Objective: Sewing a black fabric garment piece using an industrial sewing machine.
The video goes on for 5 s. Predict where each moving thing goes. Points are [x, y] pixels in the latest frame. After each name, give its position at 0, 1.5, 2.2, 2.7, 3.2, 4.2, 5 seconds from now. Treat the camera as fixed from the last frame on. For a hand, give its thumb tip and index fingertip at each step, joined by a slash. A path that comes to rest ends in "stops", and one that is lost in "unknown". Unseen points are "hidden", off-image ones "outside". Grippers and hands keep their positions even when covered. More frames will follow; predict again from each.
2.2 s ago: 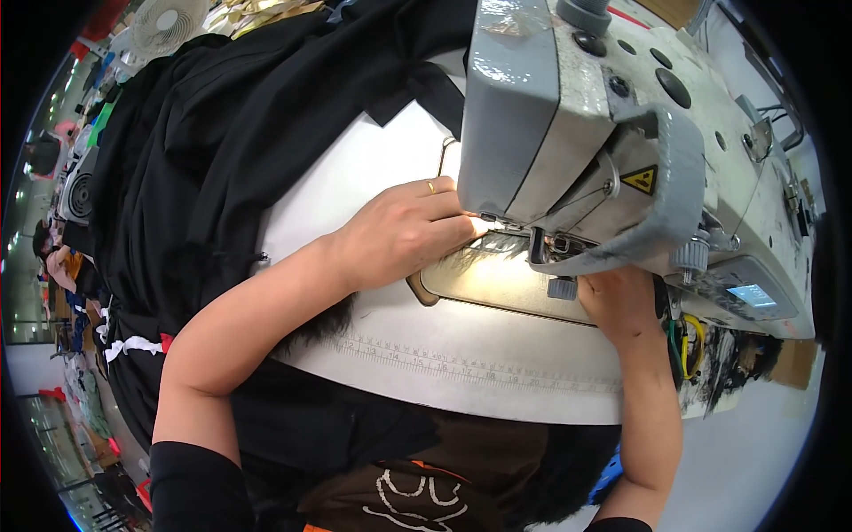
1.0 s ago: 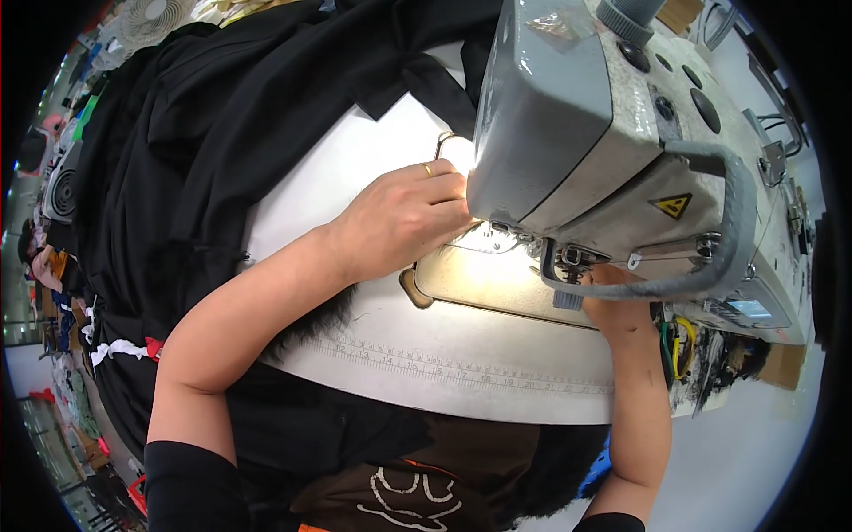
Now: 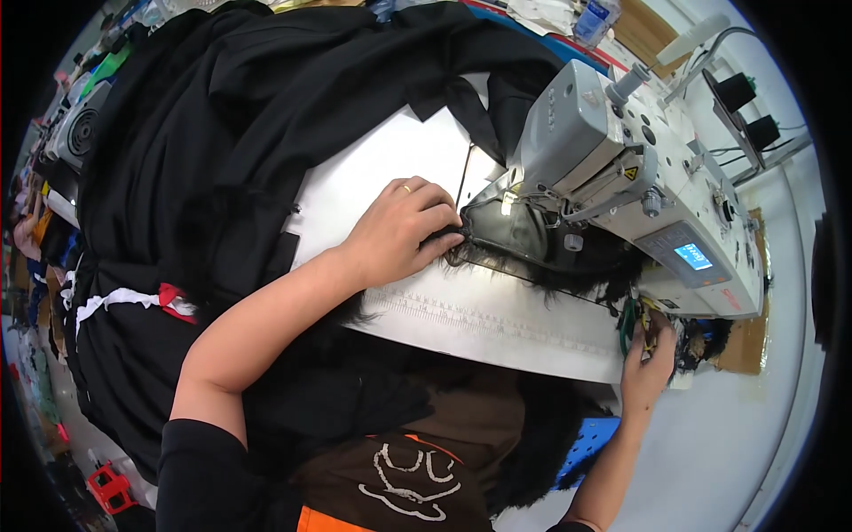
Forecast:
green and yellow scissors: [636, 322] [468, 340] [477, 338] [480, 333] [491, 329] [626, 332] [631, 321]
long black fur trim strip: [343, 314] [330, 319] [333, 320] [337, 316] [335, 310] [490, 357] [405, 440]
left hand: [455, 243]/[450, 225] [427, 238]/[427, 231] [422, 235]/[424, 231] [424, 236]/[424, 231] [430, 220]/[429, 217] [510, 326]/[495, 318] [287, 378]/[268, 370]
right hand: [640, 329]/[651, 311] [456, 323]/[437, 328] [462, 315]/[447, 325] [459, 312]/[447, 323] [470, 313]/[460, 322] [625, 331]/[644, 318] [511, 459]/[508, 453]

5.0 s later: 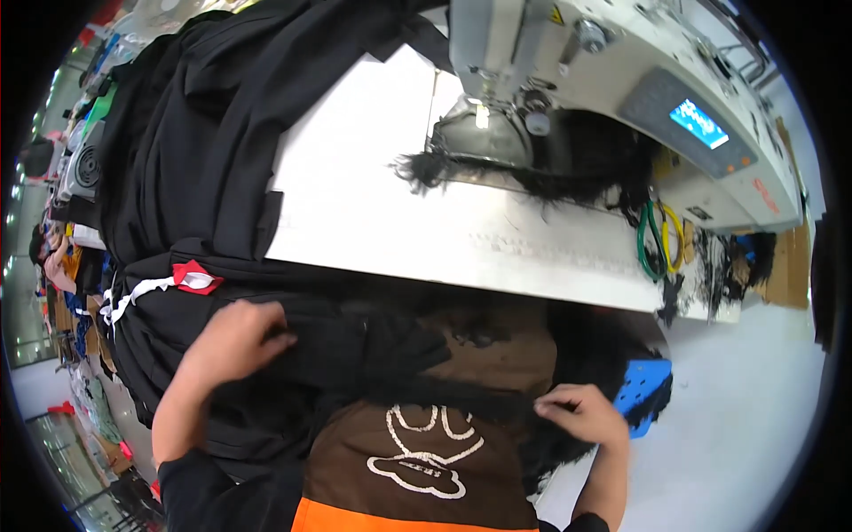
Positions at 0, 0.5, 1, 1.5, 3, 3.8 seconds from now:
black fabric garment: [346, 33] [349, 26] [368, 27] [365, 29] stops
left hand: [292, 334]/[274, 328] [408, 165]/[437, 146] [442, 165]/[455, 145] [445, 164]/[454, 146] [447, 173]/[454, 153] [443, 167]/[452, 148]
right hand: [541, 408]/[539, 402] [459, 232]/[460, 218] [438, 187]/[460, 182] [453, 191]/[465, 175] [481, 184]/[477, 158] [489, 184]/[476, 155]

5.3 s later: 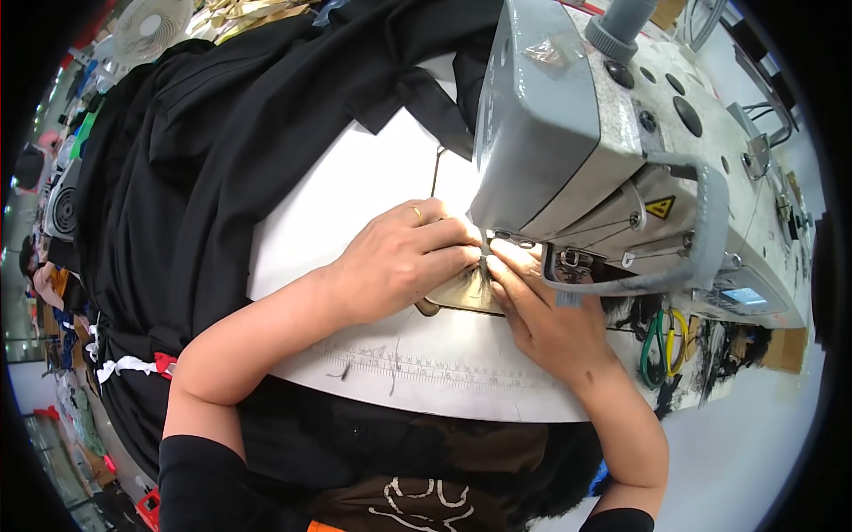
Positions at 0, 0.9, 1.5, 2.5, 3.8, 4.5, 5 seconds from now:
left hand: [447, 273]/[468, 257] [454, 251]/[463, 242] [463, 244]/[457, 242] [461, 286]/[463, 260] [489, 264]/[469, 257] [456, 279]/[467, 264] [456, 268]/[471, 256]
right hand: [505, 296]/[498, 268] [519, 274]/[517, 252] [538, 285]/[525, 262] [508, 292]/[503, 277] [493, 288]/[501, 264] [515, 291]/[496, 269] [529, 285]/[510, 261]

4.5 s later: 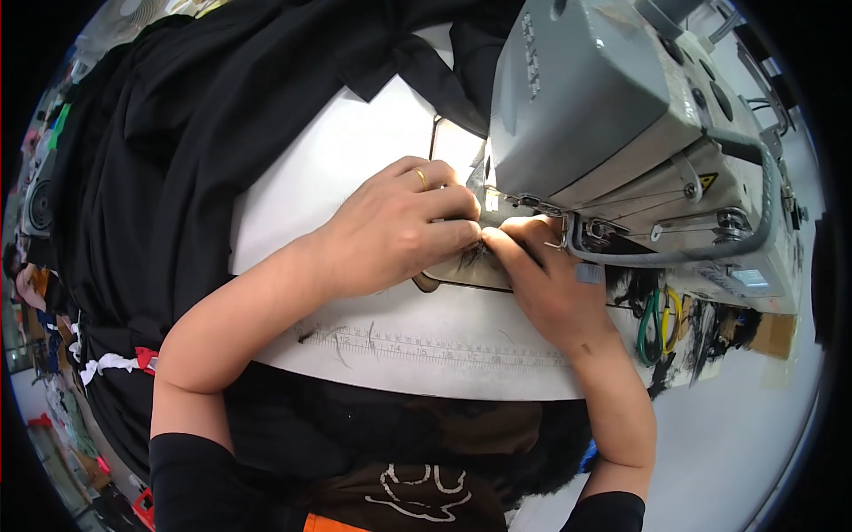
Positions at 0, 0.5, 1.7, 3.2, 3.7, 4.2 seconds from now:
left hand: [454, 250]/[466, 235] [454, 238]/[469, 226] [445, 243]/[460, 229] [451, 213]/[453, 209] [461, 207]/[451, 208] [455, 256]/[470, 232]
right hand: [513, 263]/[495, 240] [526, 257]/[507, 233] [522, 266]/[502, 237] [528, 256]/[509, 226] [533, 249]/[510, 226] [516, 261]/[502, 243]

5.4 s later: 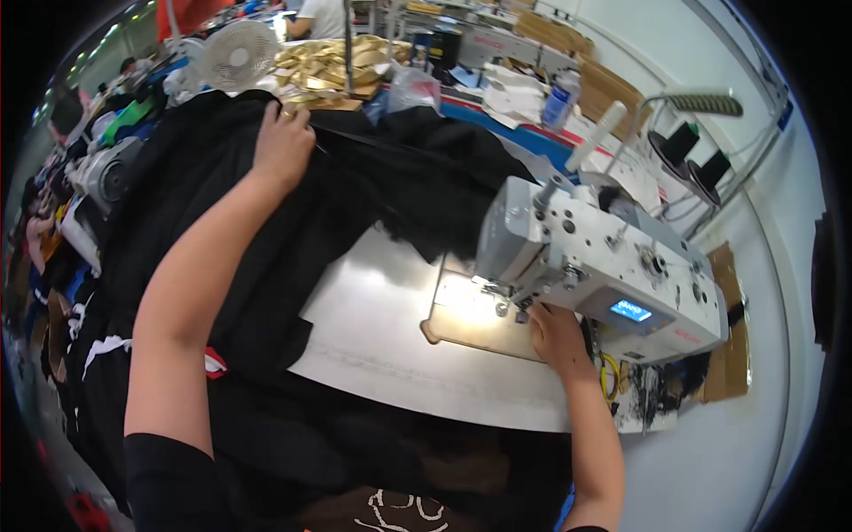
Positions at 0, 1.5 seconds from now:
black fabric garment: [386, 173] [328, 249]
left hand: [301, 139]/[297, 139] [416, 256]/[415, 236]
right hand: [533, 321]/[530, 312] [322, 377]/[311, 384]

